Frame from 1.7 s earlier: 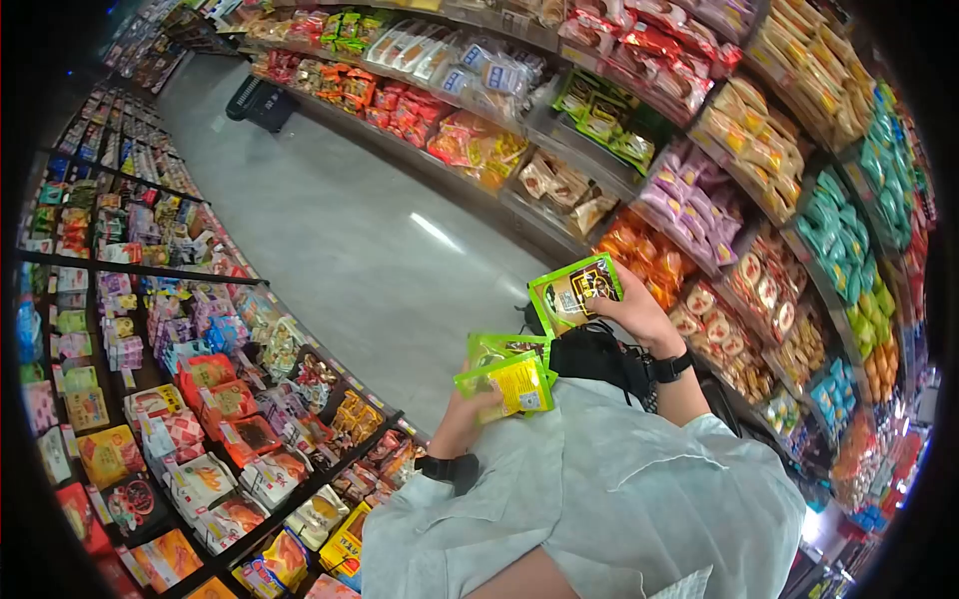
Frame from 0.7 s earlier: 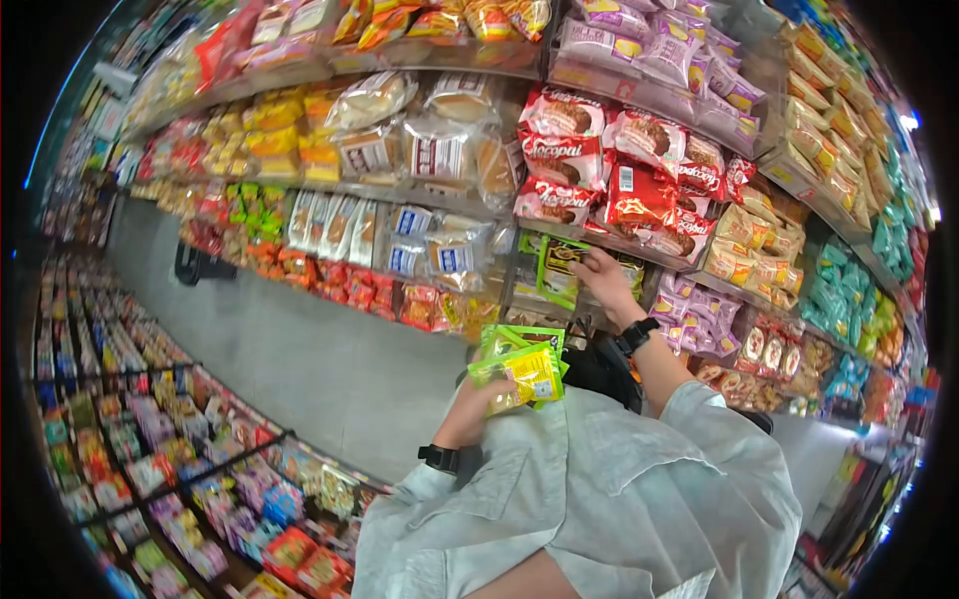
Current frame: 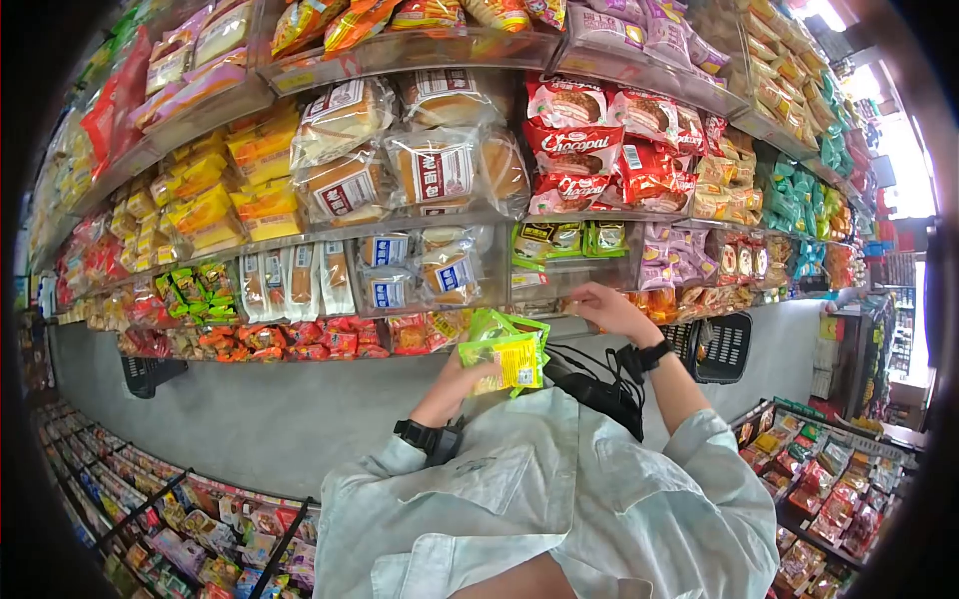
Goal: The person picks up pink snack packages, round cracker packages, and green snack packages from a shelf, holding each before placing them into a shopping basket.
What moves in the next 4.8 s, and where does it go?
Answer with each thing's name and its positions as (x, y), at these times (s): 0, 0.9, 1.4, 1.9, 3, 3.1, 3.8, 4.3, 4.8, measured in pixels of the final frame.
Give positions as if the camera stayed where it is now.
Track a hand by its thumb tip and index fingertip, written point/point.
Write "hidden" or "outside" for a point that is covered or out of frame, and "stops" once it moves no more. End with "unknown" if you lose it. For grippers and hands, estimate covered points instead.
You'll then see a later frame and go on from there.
green snack packet with brown label: (512, 329) (570, 393) (623, 395) (560, 460) (531, 254) (529, 253) (530, 271) stops
green snack packet: (491, 332) (565, 412) (614, 421) (539, 485) (503, 391) (504, 384) (508, 359) (572, 425) (659, 461)
green snack packet with yellow back: (503, 362) (579, 431) (615, 449) (543, 507) (525, 407) (526, 400) (504, 390) (523, 453) (638, 467)
left hand: (498, 368)/(490, 332) (583, 446)/(551, 409) (620, 462)/(595, 414) (543, 518)/(531, 474) (527, 418)/(501, 394) (527, 410)/(501, 387) (500, 401)/(495, 365) (522, 462)/(536, 414) (634, 468)/(642, 445)
right hand: (574, 311)/(573, 295) (622, 399)/(603, 386) (663, 401)/(649, 392) (578, 480)/(570, 462) (555, 269)/(554, 250) (554, 269)/(556, 243) (583, 363)/(577, 341) (592, 436)/(597, 424) (669, 469)/(672, 458)

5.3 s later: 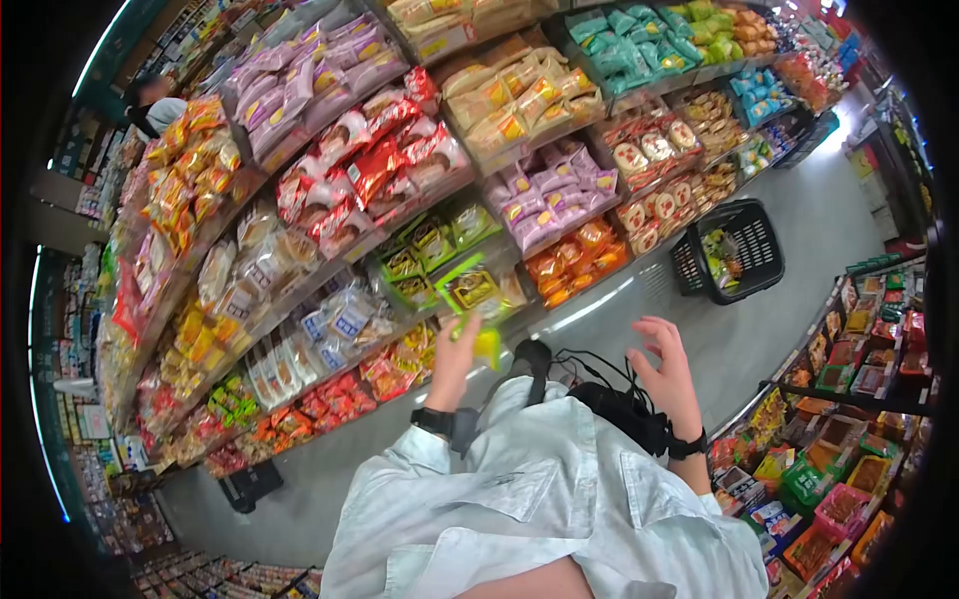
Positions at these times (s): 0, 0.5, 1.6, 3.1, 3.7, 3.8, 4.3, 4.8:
green snack packet: (470, 289) (482, 252) (616, 314) (465, 230) (476, 243) (476, 243) hidden hidden
green snack packet with yellow back: (479, 341) (471, 285) (611, 322) (464, 234) (475, 246) (475, 246) hidden hidden
left hand: (472, 318)/(468, 322) (473, 263)/(465, 258) (591, 332)/(579, 319) (479, 268)/(463, 256) (585, 361)/(580, 348) (605, 395)/(599, 376) (684, 384)/(680, 364) (730, 302)/(717, 292)
right hand: (634, 354)/(640, 325) (635, 315)/(641, 289) (644, 322)/(623, 308) (613, 337)/(615, 320) (720, 430)/(720, 413) (740, 447)/(742, 431) (770, 459)/(772, 451) (825, 347)/(824, 343)

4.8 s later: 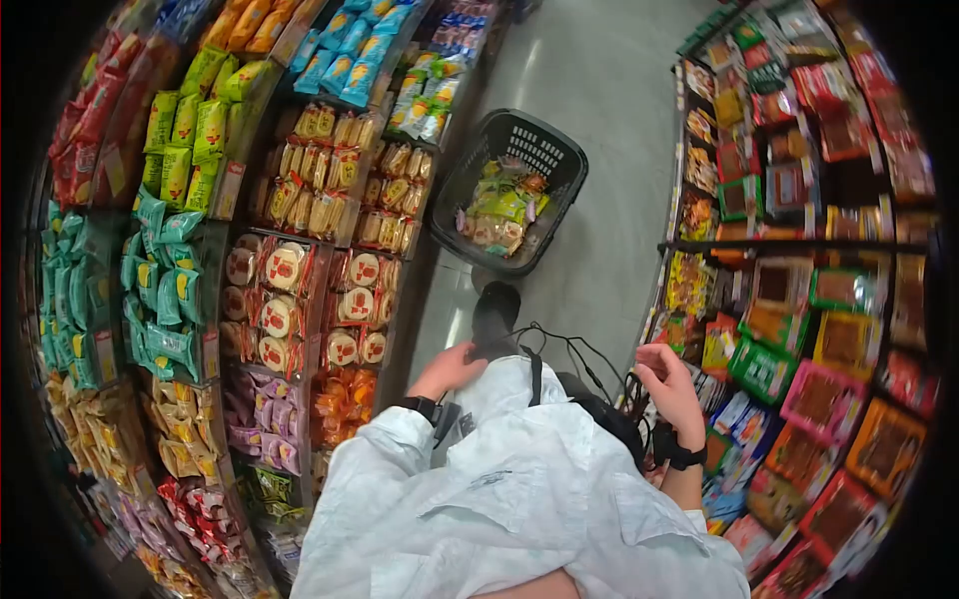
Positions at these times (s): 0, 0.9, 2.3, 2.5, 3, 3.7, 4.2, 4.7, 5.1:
green and yellow snack packet: hidden hidden hidden hidden hidden (495, 207) (492, 171) (538, 239) (561, 352)
green and yellow snack packet: hidden hidden hidden hidden hidden (488, 205) (481, 194) (565, 315) (612, 408)
green and yellow snack packet: hidden hidden hidden hidden hidden (480, 216) (459, 204) (582, 311) (641, 391)
green snack packet with yellow back: hidden hidden hidden hidden hidden (495, 189) (504, 153) (611, 244) (664, 372)
left hand: (483, 364)/(471, 347) (494, 291)/(463, 309) (527, 271)/(510, 271) (529, 272)/(510, 273) (528, 268)/(511, 267) (523, 282)/(507, 285) (502, 240)/(467, 240) (589, 362)/(512, 291) (628, 407)/(575, 396)
right hand: (640, 369)/(641, 354) (526, 146)/(527, 148) (507, 212)/(502, 202) (507, 211)/(502, 203) (500, 220)/(500, 208) (499, 198)/(497, 188) (502, 162)/(494, 154) (619, 268)/(583, 254) (679, 376)/(629, 379)

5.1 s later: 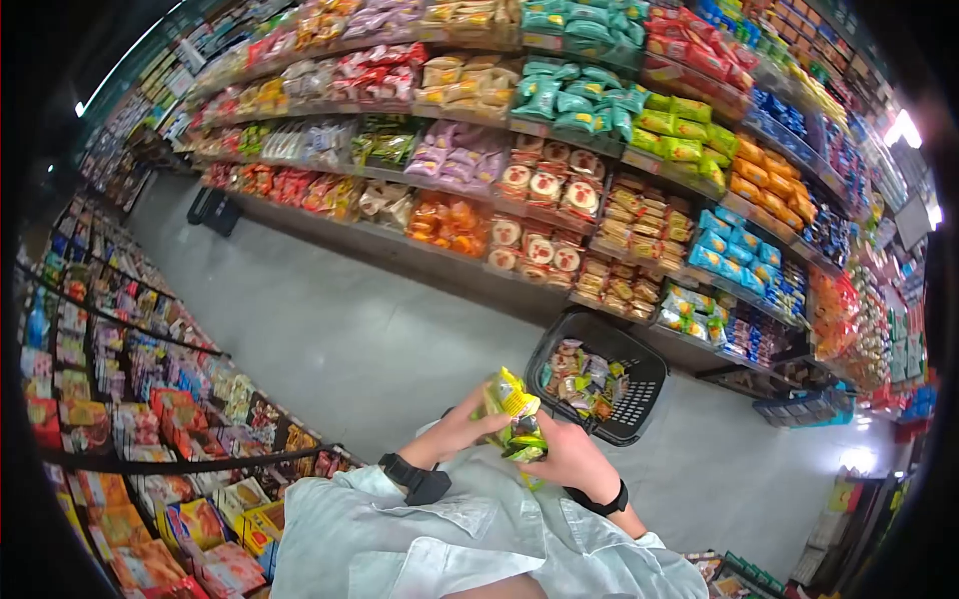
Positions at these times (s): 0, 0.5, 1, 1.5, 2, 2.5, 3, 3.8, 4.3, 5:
green and yellow snack packet: (512, 395) (449, 365) (366, 303) (348, 256) (371, 182) (379, 163) (398, 147) stops
green and yellow snack packet: (502, 407) (438, 391) (351, 342) (319, 287) (333, 220) (332, 186) (379, 195) (364, 186) (383, 201) (380, 157)
green and yellow snack packet: (512, 431) (408, 399) (297, 332) (289, 253) (304, 185) (302, 154) (333, 173) (347, 171) (338, 182) (324, 158)
green snack packet with yellow back: (527, 449) (430, 418) (317, 317) (322, 211) (346, 140) (347, 125) (342, 155) (379, 205) (335, 180) (327, 137)
left hand: (506, 417)/(508, 384) (401, 374)/(415, 368) (292, 304)/(303, 298) (288, 245)/(295, 236) (309, 171)/(323, 167) (310, 144)/(320, 143) (346, 162)/(362, 159) (349, 145)/(358, 153) (348, 162)/(359, 170) (335, 146)/(342, 149)
right hand: (522, 463)/(526, 419) (418, 424)/(421, 385) (308, 320)/(319, 284) (316, 212)/(316, 202) (348, 144)/(342, 134) (351, 128)/(345, 121) (339, 159)/(349, 149) (378, 204)/(390, 193) (334, 179)/(344, 162) (323, 140)/(338, 127)

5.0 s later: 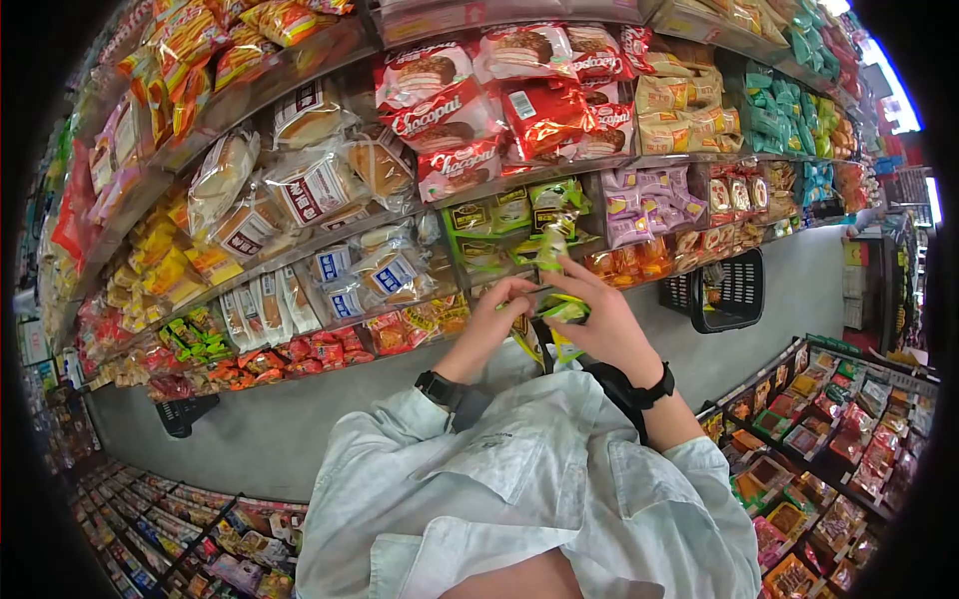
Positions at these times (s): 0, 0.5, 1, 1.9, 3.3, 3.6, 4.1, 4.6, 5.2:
green and yellow snack packet: (529, 332) (522, 322) (565, 247) (544, 235) (487, 263) (483, 252) (496, 242) stops
green snack packet with yellow back: (566, 316) (584, 327) (733, 333) (766, 332) (633, 323) (688, 271) (653, 248) (518, 276) (516, 256)
left hand: (529, 299)/(536, 291) (498, 311)/(507, 297) (547, 261)/(543, 251) (590, 253)/(569, 232) (488, 272)/(475, 265) (478, 254)/(456, 244) (561, 281)/(535, 245) (518, 295)/(497, 263) (511, 277)/(504, 248)
right hand: (555, 324)/(551, 274) (568, 331)/(570, 298) (716, 331)/(717, 305) (755, 328)/(757, 309) (626, 309)/(624, 299) (683, 258)/(676, 251) (652, 240)/(645, 224) (603, 336)/(598, 315) (652, 404)/(653, 386)

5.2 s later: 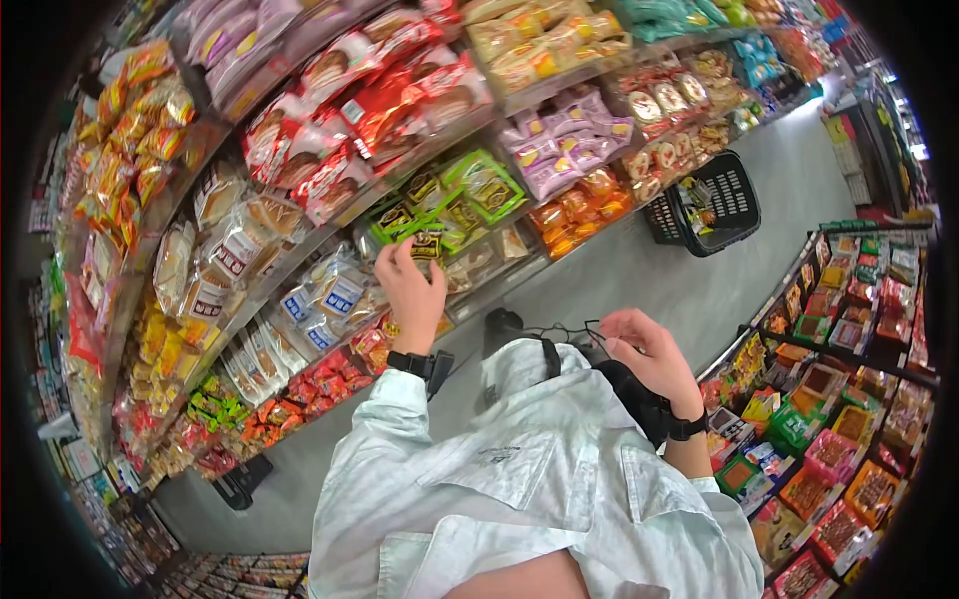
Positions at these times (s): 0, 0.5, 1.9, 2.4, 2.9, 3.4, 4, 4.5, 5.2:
left hand: (432, 262)/(410, 238) (443, 265)/(429, 248) (550, 308)/(549, 304) (625, 325)/(618, 332) (673, 279)/(663, 286) (715, 245)/(703, 251) (721, 253)/(722, 262) (751, 294)/(725, 296) (702, 331)/(685, 330)
right hand: (610, 344)/(608, 324) (714, 391)/(712, 380) (736, 312)/(733, 307) (656, 419)/(656, 419) (727, 366)/(722, 365) (748, 353)/(743, 355) (777, 299)/(774, 300) (788, 268)/(786, 268) (767, 290)/(764, 296)

